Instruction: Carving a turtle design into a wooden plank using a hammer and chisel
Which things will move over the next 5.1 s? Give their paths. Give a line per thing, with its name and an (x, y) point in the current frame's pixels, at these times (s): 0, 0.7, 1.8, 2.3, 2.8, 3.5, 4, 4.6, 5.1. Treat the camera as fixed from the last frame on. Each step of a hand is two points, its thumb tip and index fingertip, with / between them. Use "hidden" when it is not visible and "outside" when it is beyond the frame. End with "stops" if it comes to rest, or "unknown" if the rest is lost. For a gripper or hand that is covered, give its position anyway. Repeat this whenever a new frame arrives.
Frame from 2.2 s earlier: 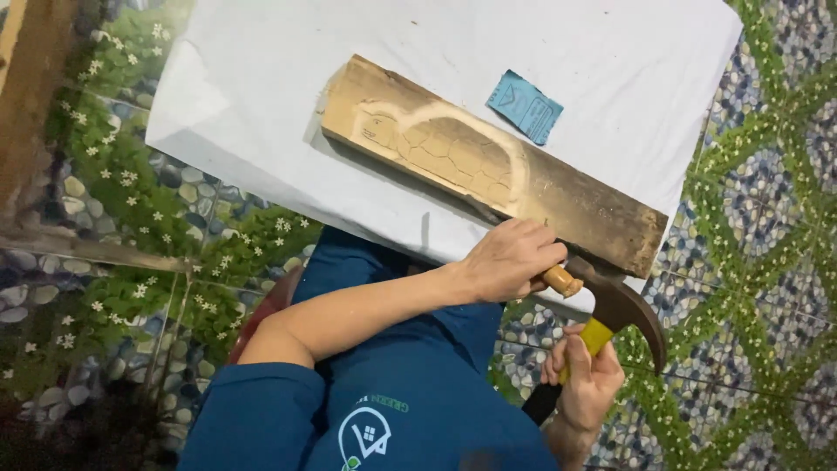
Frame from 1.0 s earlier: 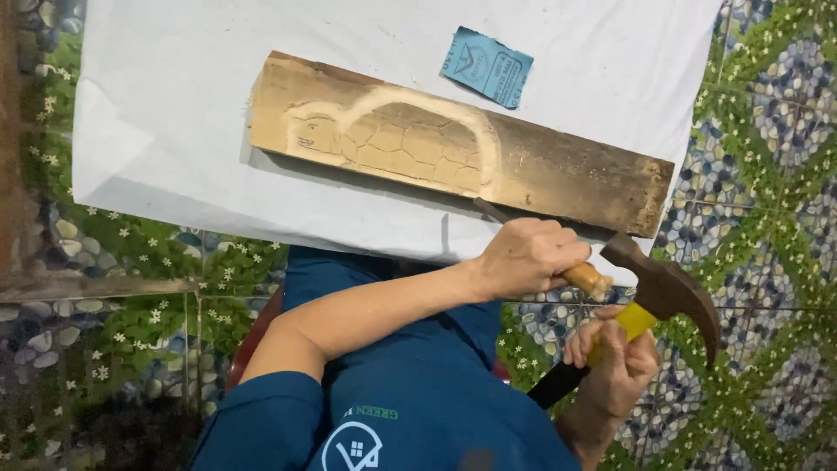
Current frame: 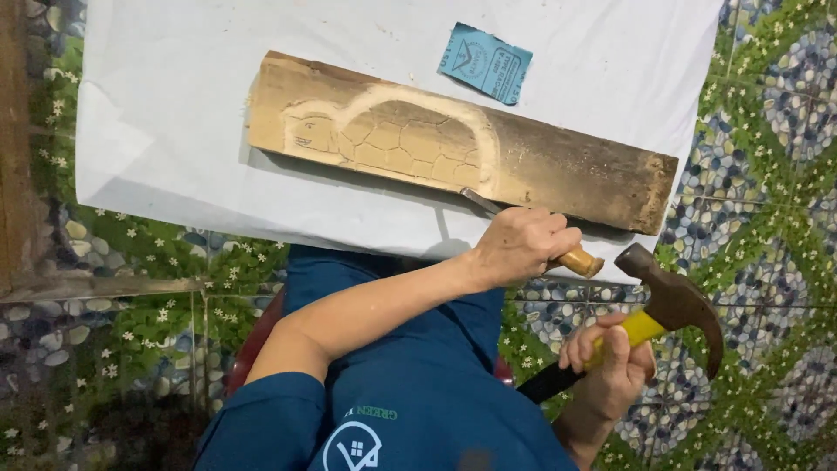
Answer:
left hand: (563, 227)/(552, 247) (571, 224)/(560, 246) (564, 223)/(562, 246) (564, 225)/(562, 251) (565, 225)/(562, 250) (567, 227)/(566, 251) (568, 224)/(568, 250) (573, 223)/(570, 243) (567, 227)/(563, 244)
right hand: (613, 327)/(594, 325) (619, 332)/(601, 330) (614, 332)/(602, 331) (615, 333)/(597, 332) (620, 333)/(603, 333) (626, 332)/(610, 333) (619, 331)/(604, 329) stops

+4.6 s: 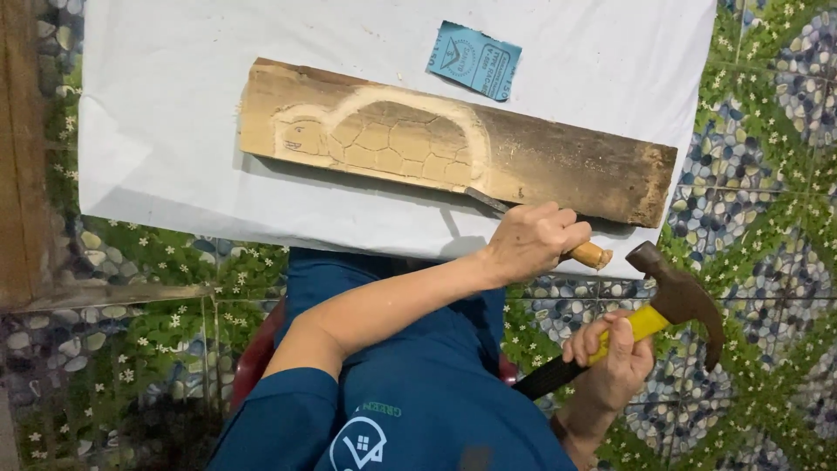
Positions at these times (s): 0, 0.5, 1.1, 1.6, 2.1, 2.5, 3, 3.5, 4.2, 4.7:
wooden-handled chisel: (539, 225) (532, 224) (530, 226) (524, 234) (524, 231) (519, 226) (524, 228) (529, 229) (415, 176) (413, 183)
claw hammer with yellow and black handle: (643, 323) (637, 318) (623, 317) (624, 324) (614, 328) (608, 326) (623, 329) (633, 331) (612, 302) (579, 268)
left hand: (569, 216)/(566, 237) (563, 220)/(559, 238) (556, 222)/(551, 245) (546, 228)/(543, 252) (557, 231)/(542, 251) (551, 224)/(541, 246) (567, 229)/(544, 249) (574, 229)/(551, 250) (462, 178)/(471, 161) (463, 194)/(452, 162)
right hand: (616, 320)/(602, 322) (614, 318)/(597, 322) (601, 318)/(588, 319) (602, 322)/(587, 325) (596, 325)/(582, 329) (588, 325)/(576, 328) (600, 327)/(586, 329) (608, 329)/(594, 329) (587, 302)/(577, 309) (560, 271)/(546, 269)

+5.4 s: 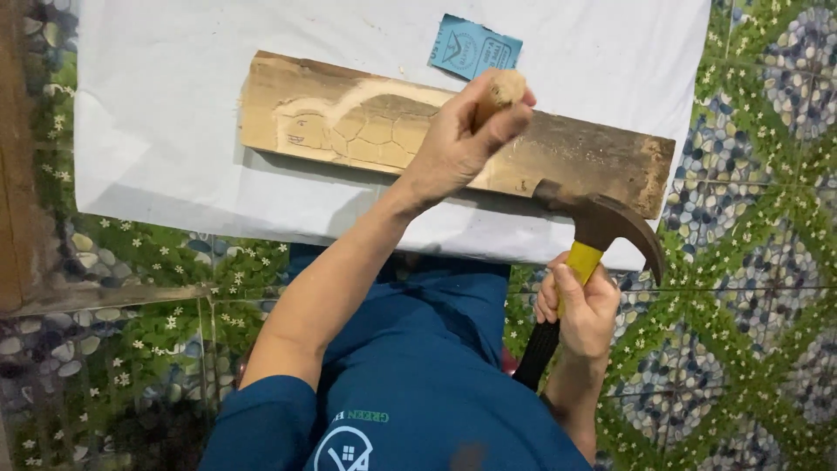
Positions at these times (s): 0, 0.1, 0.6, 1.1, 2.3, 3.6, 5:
wooden-handled chisel: (489, 118) (491, 112) (494, 125) (510, 145) (496, 104) (468, 103) (368, 188)
claw hammer with yellow and black handle: (582, 262) (580, 261) (577, 260) (596, 251) (619, 127) (583, 150) (453, 195)
left hand: (523, 115)/(529, 109) (506, 101)/(537, 92) (523, 134)/(521, 112) (545, 158)/(544, 125) (529, 113)/(518, 98) (502, 106)/(496, 97) (410, 188)/(394, 178)
right hand: (560, 267)/(555, 268) (560, 268)/(553, 267) (556, 265)/(550, 266) (579, 253)/(565, 251) (586, 141)/(591, 158) (559, 162)/(565, 172) (429, 214)/(413, 207)

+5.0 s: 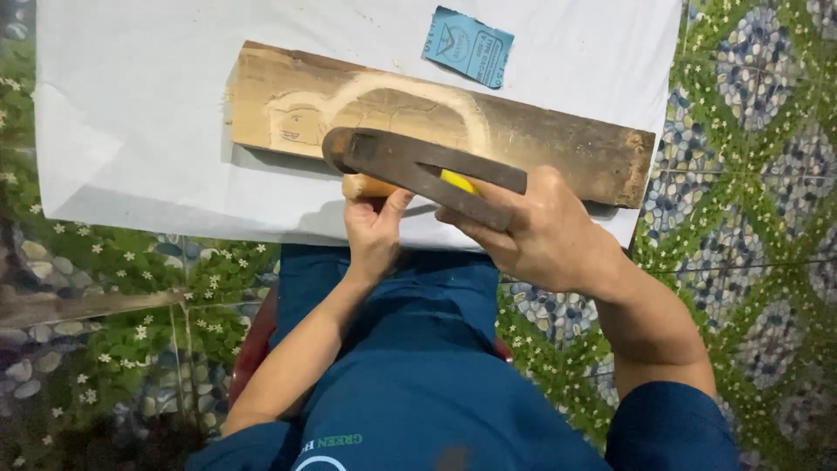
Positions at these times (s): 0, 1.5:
claw hammer with yellow and black handle: (473, 191) (446, 195)
right hand: (449, 211)/(433, 204) (432, 212)/(438, 199)

